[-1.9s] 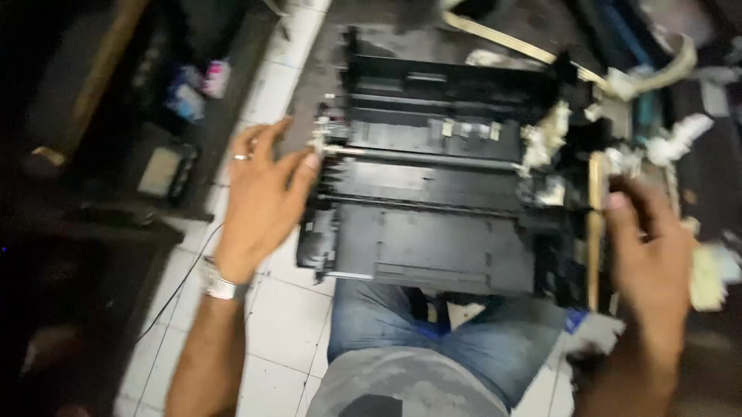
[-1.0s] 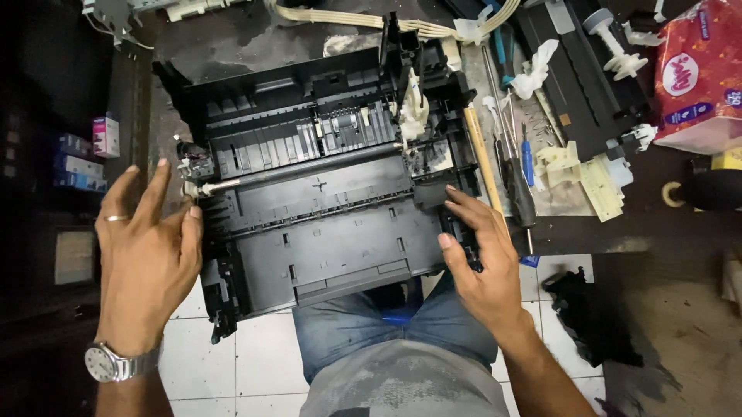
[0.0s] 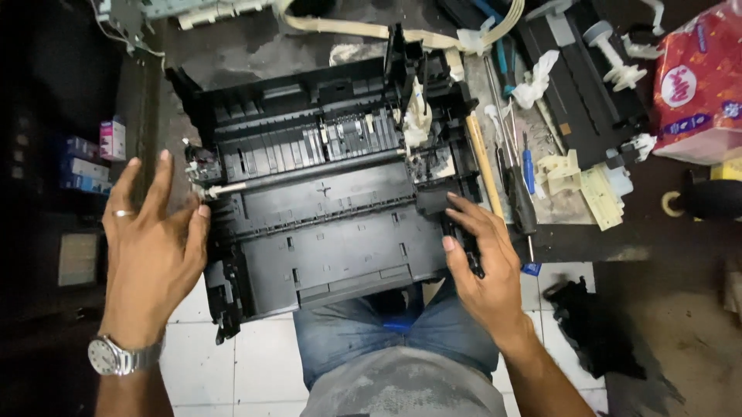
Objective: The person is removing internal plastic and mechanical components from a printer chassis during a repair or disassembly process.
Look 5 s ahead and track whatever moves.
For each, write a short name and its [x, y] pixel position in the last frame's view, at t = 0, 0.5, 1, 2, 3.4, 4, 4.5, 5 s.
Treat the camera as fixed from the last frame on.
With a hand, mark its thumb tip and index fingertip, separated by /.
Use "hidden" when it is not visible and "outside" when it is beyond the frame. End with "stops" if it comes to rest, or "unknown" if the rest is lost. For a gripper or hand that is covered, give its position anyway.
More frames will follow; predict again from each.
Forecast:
left hand: [205, 210]/[200, 203] [209, 215]/[205, 211] [209, 213]/[200, 194] [209, 216]/[198, 195] [209, 304]/[202, 284] [340, 283]/[344, 271] [347, 278]/[348, 267] [353, 279]/[353, 269]
right hand: [449, 240]/[448, 212] [454, 238]/[446, 228] [456, 238]/[446, 230] [458, 235]/[445, 231] [418, 158]/[418, 130] stops

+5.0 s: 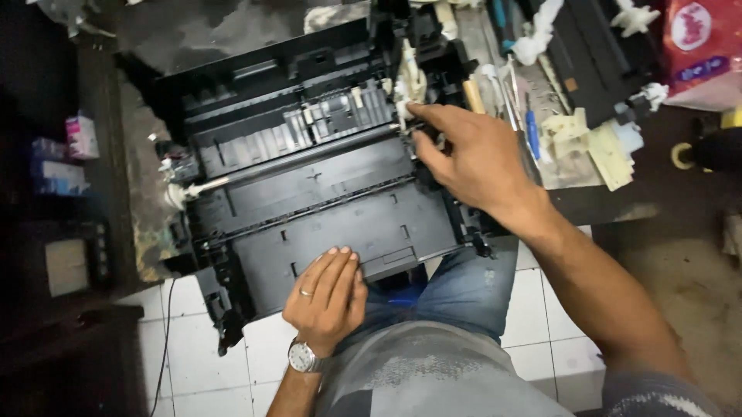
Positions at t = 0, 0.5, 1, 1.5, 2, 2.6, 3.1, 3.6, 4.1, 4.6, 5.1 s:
left hand: [358, 270]/[358, 258] [358, 267]/[358, 256] [358, 270]/[358, 258] [353, 272]/[353, 260] [352, 271]/[352, 259] [350, 270]/[351, 260] [352, 274]/[351, 261] [351, 273]/[352, 261] [345, 274]/[349, 262] [365, 259]/[363, 253] [372, 248]/[370, 240]
right hand: [415, 136]/[411, 103] [416, 137]/[416, 102] [412, 138]/[409, 103] [410, 138]/[407, 103] [412, 139]/[403, 99] [424, 132]/[422, 112] [409, 114]/[390, 86] [418, 113]/[387, 62] [552, 218]/[545, 239] [525, 235]/[523, 261] [496, 247]/[493, 226]

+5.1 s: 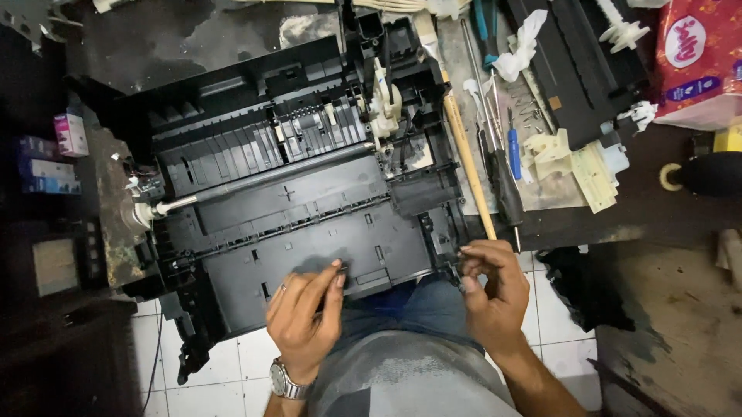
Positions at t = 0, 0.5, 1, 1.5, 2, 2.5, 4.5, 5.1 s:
left hand: [339, 275]/[337, 266] [322, 275]/[322, 273] [342, 279]/[342, 269] [345, 277]/[345, 270] [342, 278]/[344, 273] [326, 286]/[334, 278] [330, 282]/[330, 277] [391, 250]/[366, 155]
right hand: [466, 276]/[467, 252] [464, 296]/[464, 257] [466, 295]/[452, 255] [466, 292]/[453, 256] [461, 292]/[448, 254] [437, 290]/[445, 255] [659, 0]/outside [448, 221]/[449, 214]

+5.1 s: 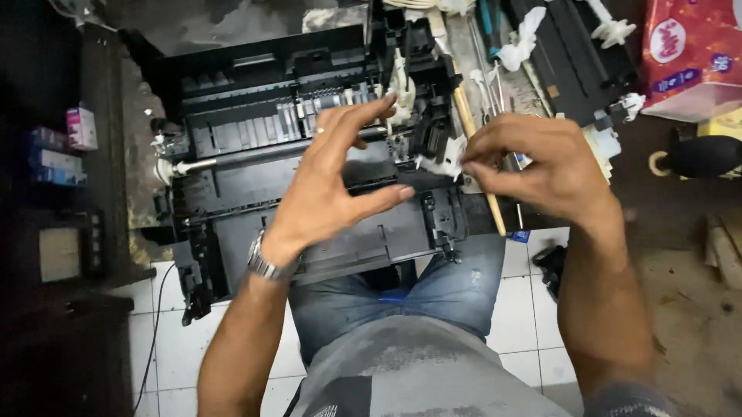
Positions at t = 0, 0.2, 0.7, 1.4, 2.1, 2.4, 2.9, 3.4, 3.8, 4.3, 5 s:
small black and white plastic printer part: [438, 151] [422, 159] [412, 151] [414, 148] [428, 157] [430, 158] [425, 156] [413, 157] [417, 161] [417, 161] [407, 168]
left hand: [410, 193]/[391, 102] [413, 193]/[401, 100] [411, 179]/[386, 99] [409, 172]/[387, 118] [402, 161]/[413, 135] [411, 161]/[416, 138] [408, 166]/[402, 130] [412, 175]/[381, 104] [418, 194]/[377, 97] [412, 196]/[377, 97] [413, 207]/[381, 96]
right hand: [461, 172]/[463, 166] [450, 188]/[450, 175] [439, 172]/[443, 158] [415, 188]/[446, 108] [427, 184]/[455, 130] [427, 183]/[454, 133] [423, 186]/[450, 134] [420, 199]/[447, 134] [427, 202]/[449, 134] [430, 203]/[449, 134] [419, 201]/[424, 140]

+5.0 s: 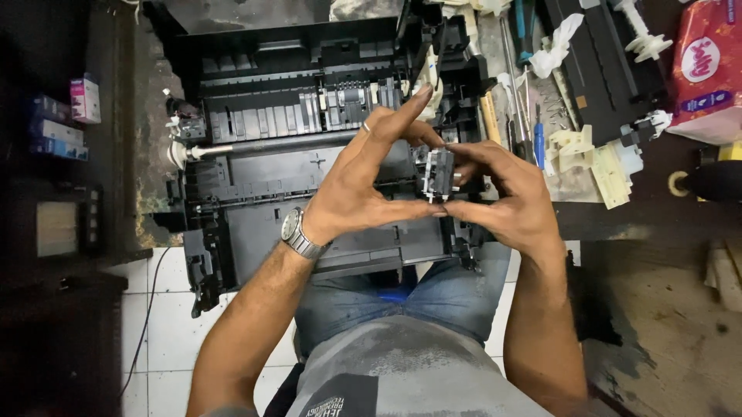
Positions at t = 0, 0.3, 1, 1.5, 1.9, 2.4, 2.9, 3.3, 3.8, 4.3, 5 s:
small black and white plastic printer part: [435, 174] [440, 167] [433, 172] [430, 149] [421, 139] [418, 136] [420, 133] [419, 133] [426, 139] [428, 158] [421, 152]
small crumpled white tissue: [660, 120] [660, 120] [660, 120] [660, 120] [656, 125] [697, 115] [458, 144] [428, 150] [493, 113] [450, 166] [511, 103]
left hand: [439, 215]/[420, 99] [444, 217]/[415, 82] [437, 200]/[435, 143] [432, 173]/[412, 109] [431, 163]/[401, 114] [429, 160]/[400, 109] [432, 156]/[404, 107] [429, 168]/[408, 108] [428, 156]/[410, 109] [426, 164]/[434, 134] [429, 169]/[413, 119]
right hand: [441, 208]/[452, 146] [442, 204]/[459, 141] [441, 214]/[449, 144] [694, 128]/[700, 121] [656, 140]/[660, 115] [697, 120]/[712, 113] [452, 176]/[462, 148] [436, 156]/[438, 142] [508, 117]/[514, 105] [444, 184]/[445, 134] [509, 98]/[533, 77]

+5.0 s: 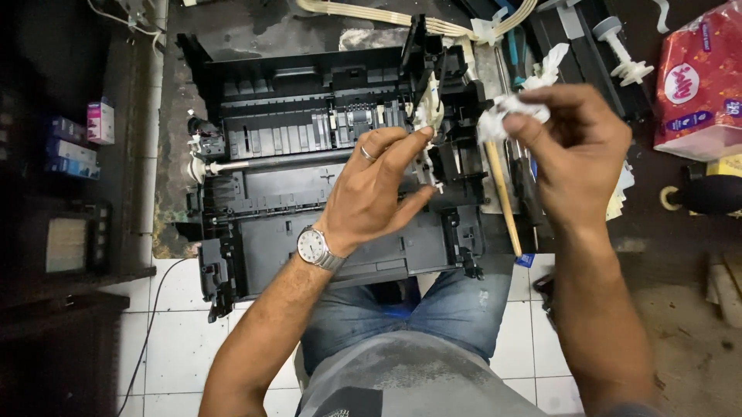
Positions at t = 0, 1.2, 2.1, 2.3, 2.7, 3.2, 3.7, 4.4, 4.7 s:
small crumpled white tissue: [508, 118] [458, 163] [487, 146] [476, 146] [456, 157] [499, 137] [466, 162] [473, 181] [474, 180]
left hand: [433, 180]/[420, 134] [437, 183]/[433, 125] [433, 173]/[420, 114] [437, 177]/[430, 122] [438, 178]/[435, 127] [437, 173]/[424, 119] [439, 175]/[422, 123] [440, 185]/[430, 148] [441, 187]/[430, 148]
right hand: [506, 115]/[527, 96] [458, 190]/[471, 174] [485, 173]/[492, 157] [474, 180]/[474, 160] [444, 170]/[452, 150] [496, 159]/[498, 135] [468, 176]/[462, 158] [462, 180]/[457, 129] [465, 174]/[460, 139]

